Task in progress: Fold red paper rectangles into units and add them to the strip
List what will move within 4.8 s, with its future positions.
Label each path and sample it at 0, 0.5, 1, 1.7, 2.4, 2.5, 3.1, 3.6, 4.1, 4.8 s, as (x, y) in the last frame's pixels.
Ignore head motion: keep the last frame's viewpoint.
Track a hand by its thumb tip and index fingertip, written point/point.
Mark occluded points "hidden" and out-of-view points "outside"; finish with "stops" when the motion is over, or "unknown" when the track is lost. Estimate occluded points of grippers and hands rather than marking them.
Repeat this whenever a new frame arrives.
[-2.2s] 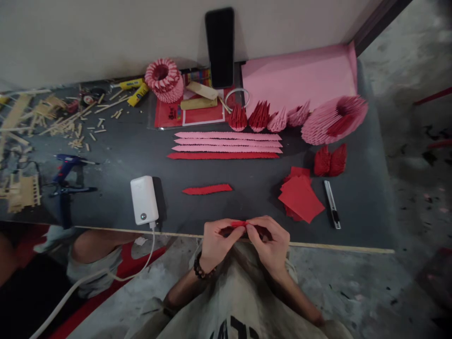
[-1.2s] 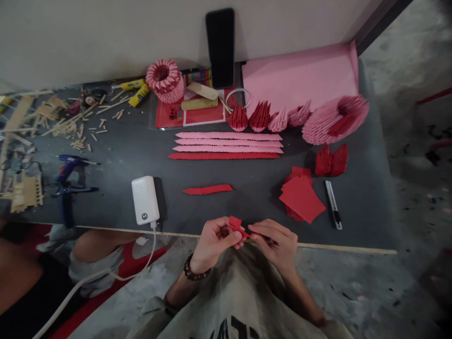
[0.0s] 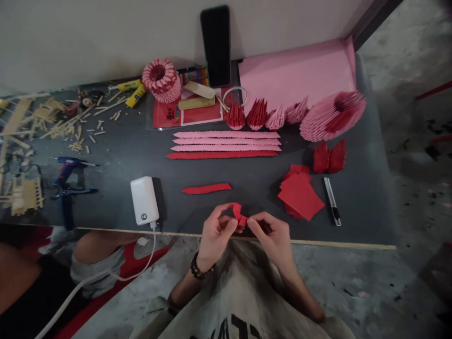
small folded red paper unit: (239, 216) (242, 217) (241, 219) (241, 217) (237, 221) (235, 219) (240, 222) (248, 229) stops
left hand: (239, 219)/(236, 207) (244, 222)/(243, 218) (246, 222)/(247, 223) (245, 223)/(246, 225) (240, 223)/(243, 227) (244, 230)/(242, 225) (245, 225)/(240, 223) (247, 225)/(248, 226) stops
right hand: (249, 220)/(247, 224) (252, 220)/(249, 222) (251, 220)/(249, 225) (249, 222)/(247, 221) (251, 234)/(240, 230) (251, 231)/(242, 228) (248, 226)/(247, 227) (242, 235)/(246, 237) (252, 232)/(251, 232) (256, 231)/(252, 225)

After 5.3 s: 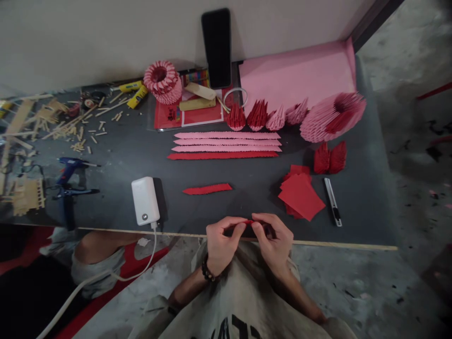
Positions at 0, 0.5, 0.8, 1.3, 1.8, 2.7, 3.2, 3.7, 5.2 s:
small folded red paper unit: (250, 222) (250, 224) (249, 223) (244, 224) (245, 224) (247, 227) (256, 223) (256, 219) (249, 239)
short strip of red paper units: (208, 189) (208, 189) (208, 189) (208, 189) (208, 189) (208, 189) (207, 188) (216, 213) (219, 231)
left hand: (246, 223)/(249, 222) (249, 226)/(251, 225) (249, 229)/(248, 227) (245, 228)/(245, 225) (245, 225)/(247, 224) (242, 230)/(241, 234) (223, 193)/(226, 184) (231, 212)/(237, 207) (241, 230)/(242, 230)

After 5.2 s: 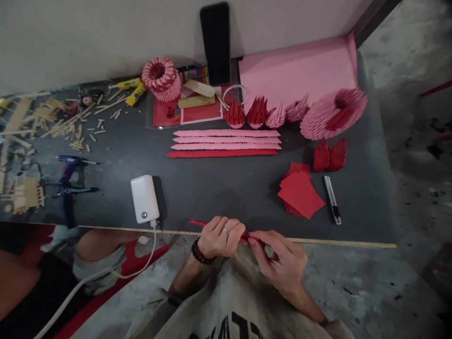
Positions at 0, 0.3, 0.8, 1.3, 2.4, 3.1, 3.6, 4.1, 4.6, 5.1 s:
short strip of red paper units: (218, 229) (219, 229) (218, 228) (219, 222) (219, 219) (213, 197) stops
red paper rectangle: hidden hidden hidden hidden hidden (300, 188) (256, 221) (233, 217) (223, 211) (239, 222)
red paper rectangle: hidden hidden hidden hidden hidden hidden (252, 196) (232, 197) (263, 193) (274, 193)
left hand: (240, 228)/(241, 227) (242, 227)/(243, 229) (240, 232)/(245, 232) (239, 228)/(246, 223) (242, 225)/(248, 217) (230, 214)/(237, 202) (240, 226)/(237, 205) (223, 217)/(223, 214) (217, 214)/(219, 209) (232, 222)/(235, 216)
right hand: (254, 239)/(250, 237) (255, 241)/(251, 239) (256, 242)/(251, 238) (254, 229)/(254, 225) (249, 224)/(246, 220) (297, 212)/(294, 200) (265, 236)/(256, 232) (250, 223)/(246, 208) (255, 214)/(267, 195) (256, 224)/(251, 223)

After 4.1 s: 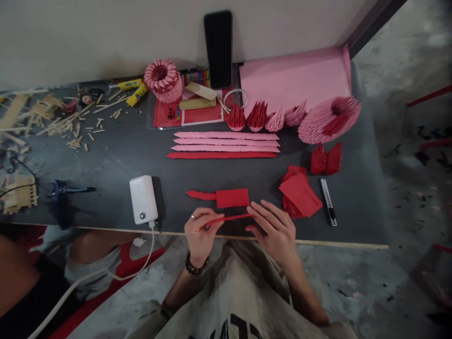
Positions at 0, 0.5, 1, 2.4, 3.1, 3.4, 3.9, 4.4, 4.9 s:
red paper rectangle: (233, 218) (223, 211) (239, 223) (242, 216) (244, 217) (243, 217) (244, 216) (252, 220) (232, 216)
red paper rectangle: (232, 198) (262, 195) (273, 194) stops
left hand: (223, 218)/(223, 215) (217, 215)/(219, 210) (232, 223)/(235, 217) (238, 219)/(224, 203) (237, 216)/(236, 218) (236, 215)/(236, 216) (230, 217)/(234, 218) (237, 223)/(242, 225) (219, 219)/(222, 222)
right hand: (249, 224)/(246, 209) (254, 215)/(266, 196) (256, 225)/(251, 224) (252, 217)/(258, 212) (253, 215)/(255, 214) (254, 214)/(256, 213) (252, 218)/(260, 205) (244, 222)/(257, 203) (286, 212)/(299, 204)

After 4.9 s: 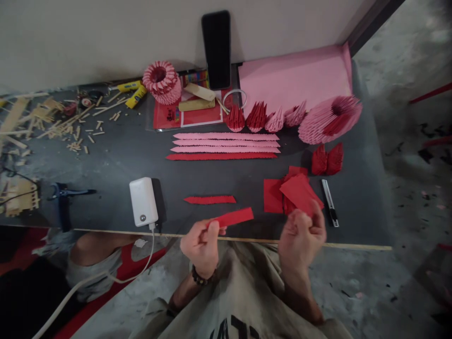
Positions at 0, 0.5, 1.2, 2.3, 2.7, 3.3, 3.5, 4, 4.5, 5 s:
red paper rectangle: (232, 218) (252, 223) (244, 222) (244, 219) (238, 220) (244, 220) (245, 221) (245, 220) (241, 224) (240, 232)
right hand: (286, 214)/(300, 206) (251, 222)/(251, 231) (240, 230)/(239, 233) (239, 225)/(236, 224) (251, 226)/(247, 211) (247, 225)/(245, 218) (246, 223)/(245, 218) (246, 222)/(247, 219) (244, 223)/(247, 218) (247, 229)/(244, 231)

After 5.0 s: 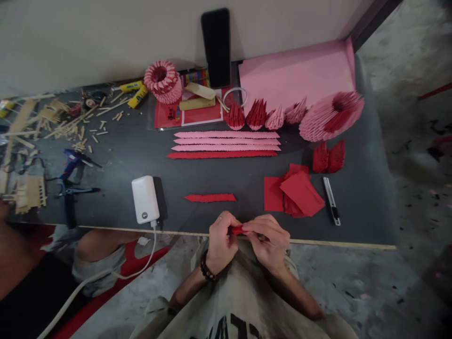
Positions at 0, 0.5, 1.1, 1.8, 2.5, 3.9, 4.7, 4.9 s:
red paper rectangle: (239, 230) (244, 243) (245, 220) (241, 223) (239, 227) (238, 221) stops
left hand: (233, 234)/(240, 231) (241, 230)/(247, 229) (243, 223)/(241, 227) (242, 222)/(243, 225) (242, 221)/(245, 225) (246, 223)/(245, 223) (246, 223)/(247, 224) (243, 220)/(244, 221)
right hand: (246, 227)/(242, 229) (249, 237)/(246, 244) (252, 226)/(250, 231) (246, 225)/(246, 224) (254, 232)/(245, 228) (246, 224)/(247, 226) (247, 221)/(247, 223) (246, 223)/(244, 220)

